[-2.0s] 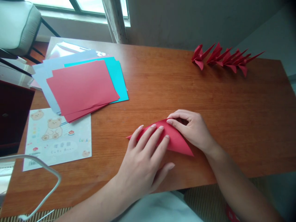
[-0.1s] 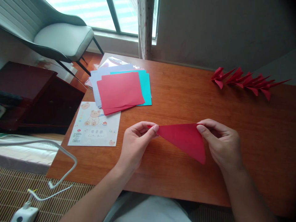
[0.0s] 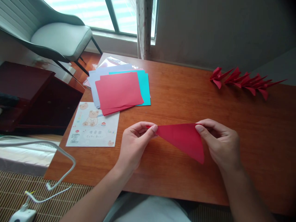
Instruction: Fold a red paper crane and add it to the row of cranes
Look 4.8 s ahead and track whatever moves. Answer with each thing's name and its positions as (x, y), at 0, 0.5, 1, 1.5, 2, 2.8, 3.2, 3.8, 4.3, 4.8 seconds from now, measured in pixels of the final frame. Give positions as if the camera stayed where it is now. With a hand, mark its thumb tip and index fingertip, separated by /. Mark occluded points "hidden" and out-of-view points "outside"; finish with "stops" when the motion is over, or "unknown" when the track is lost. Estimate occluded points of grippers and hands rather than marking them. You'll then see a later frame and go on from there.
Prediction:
red paper folded into a triangle: (182, 138) (177, 141) (175, 140) (176, 140) (176, 140) (179, 140) stops
left hand: (159, 127)/(156, 127) (165, 130)/(161, 131) (164, 129)/(160, 130) (164, 128)/(160, 129) (163, 127)/(160, 128) (161, 127)/(158, 129) (157, 126)/(156, 128) stops
right hand: (196, 127)/(196, 126) (191, 131)/(190, 132) (189, 130)/(188, 129) (189, 129)/(190, 130) (188, 130)/(190, 130) (191, 129)/(193, 126) stops

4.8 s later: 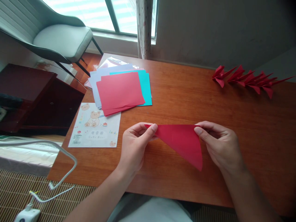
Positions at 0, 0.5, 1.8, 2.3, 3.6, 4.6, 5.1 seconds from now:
red paper folded into a triangle: (182, 141) (171, 141) (178, 140) (178, 141) (179, 139) (179, 141) (184, 138)
left hand: (159, 125)/(156, 128) (178, 135)/(174, 129) (165, 128)/(161, 128) (164, 128)/(160, 128) (163, 126)/(161, 127) (161, 125)/(160, 128) (155, 124)/(155, 120)
right hand: (195, 129)/(197, 125) (187, 131)/(188, 130) (191, 130)/(192, 128) (191, 130)/(192, 128) (191, 128)/(191, 128) (191, 129)/(193, 126) (197, 126)/(199, 123)

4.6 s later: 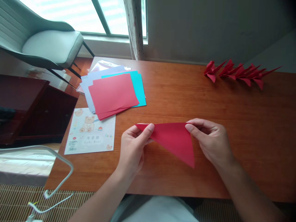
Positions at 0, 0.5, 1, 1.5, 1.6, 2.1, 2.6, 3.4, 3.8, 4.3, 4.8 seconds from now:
left hand: (155, 125)/(154, 128) (148, 125)/(148, 121) (146, 124)/(146, 121) (146, 123)/(146, 122) (146, 122)/(146, 122) (145, 122)/(145, 122) (168, 133)/(165, 131) (167, 132)/(161, 129) (167, 132)/(161, 128) (166, 132)/(161, 128) (161, 128)/(157, 123)
right hand: (185, 126)/(187, 123) (190, 123)/(193, 120) (190, 124)/(193, 120) (190, 124)/(191, 121) (190, 123)/(190, 121) (189, 123)/(188, 122) (184, 126)/(184, 127) (183, 127)/(183, 128) (183, 127)/(183, 128) (182, 127)/(183, 127) (184, 125)/(183, 124)

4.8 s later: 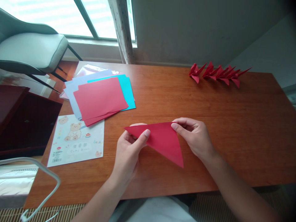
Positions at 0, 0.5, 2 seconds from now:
red paper folded into a triangle: (161, 139) (168, 134) (167, 135)
left hand: (149, 130)/(146, 126) (168, 160)/(173, 141) (173, 160)/(172, 138)

